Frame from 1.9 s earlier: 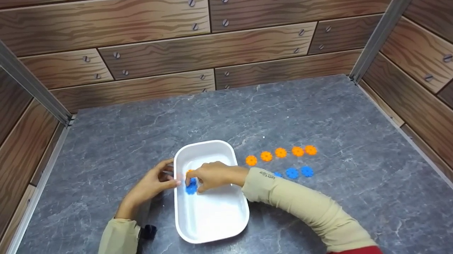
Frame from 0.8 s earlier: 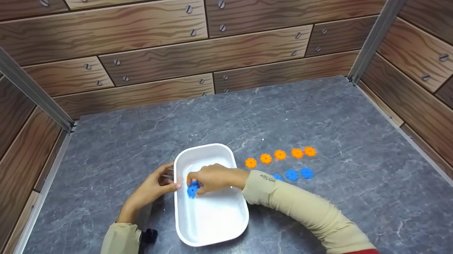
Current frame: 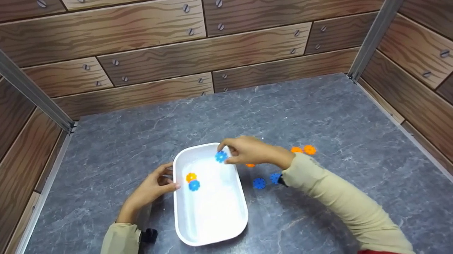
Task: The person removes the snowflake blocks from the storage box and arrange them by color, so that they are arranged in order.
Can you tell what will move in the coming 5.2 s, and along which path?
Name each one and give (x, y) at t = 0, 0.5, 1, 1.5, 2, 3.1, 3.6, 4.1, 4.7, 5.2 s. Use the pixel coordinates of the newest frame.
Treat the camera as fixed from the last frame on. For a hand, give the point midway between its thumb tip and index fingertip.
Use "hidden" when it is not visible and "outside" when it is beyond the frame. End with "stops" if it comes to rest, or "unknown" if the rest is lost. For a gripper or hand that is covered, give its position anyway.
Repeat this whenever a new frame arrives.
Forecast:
blue snowflake block: (221, 157) (260, 141) (297, 140) (315, 150) (320, 161) (319, 170) stops
right hand: (227, 161) (265, 145) (301, 144) (317, 155) (322, 164) (326, 166) (317, 159) (294, 155) (244, 157) (215, 164)

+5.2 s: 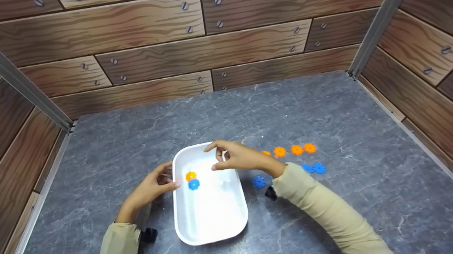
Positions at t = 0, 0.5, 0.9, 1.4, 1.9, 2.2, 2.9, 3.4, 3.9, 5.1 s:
blue snowflake block: (194, 184) (194, 184) (194, 184) (194, 184) (195, 186) (196, 187) (194, 183) (209, 172) (242, 154) (334, 152)
right hand: (215, 163) (203, 177) (203, 185) (203, 187) (204, 188) (204, 188) (202, 184) (216, 174) (248, 158) (336, 157)

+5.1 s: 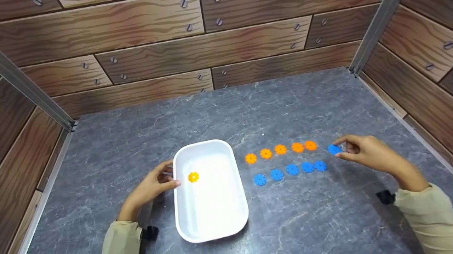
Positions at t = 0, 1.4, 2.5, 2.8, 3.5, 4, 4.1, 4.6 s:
blue snowflake block: (334, 150) (335, 161) stops
right hand: (336, 154) (338, 164) (333, 154) (320, 153) (286, 154) (262, 154) (258, 154) (229, 157)

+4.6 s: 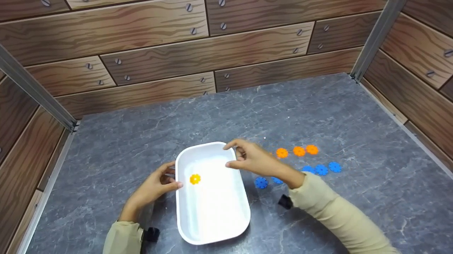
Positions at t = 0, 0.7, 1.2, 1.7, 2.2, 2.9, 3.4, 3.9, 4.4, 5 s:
orange snowflake block: (195, 179) (195, 179) (195, 179) (195, 179) (195, 179) (197, 182) (198, 182) (203, 168) (226, 152) (263, 140)
right hand: (231, 159) (206, 168) (203, 176) (205, 179) (205, 182) (206, 184) (206, 182) (211, 170) (233, 156) (269, 144)

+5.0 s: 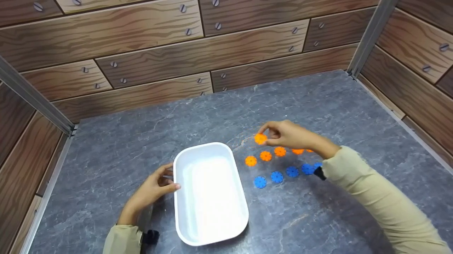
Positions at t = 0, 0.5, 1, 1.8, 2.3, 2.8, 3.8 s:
orange snowflake block: (260, 139) (283, 139) (303, 140) (323, 144) stops
left hand: (187, 176) (187, 176) (187, 176) (187, 176) (187, 176) (187, 176) (174, 167)
right hand: (266, 143) (288, 143) (307, 144) (327, 148) (329, 146) (328, 143) (324, 132)

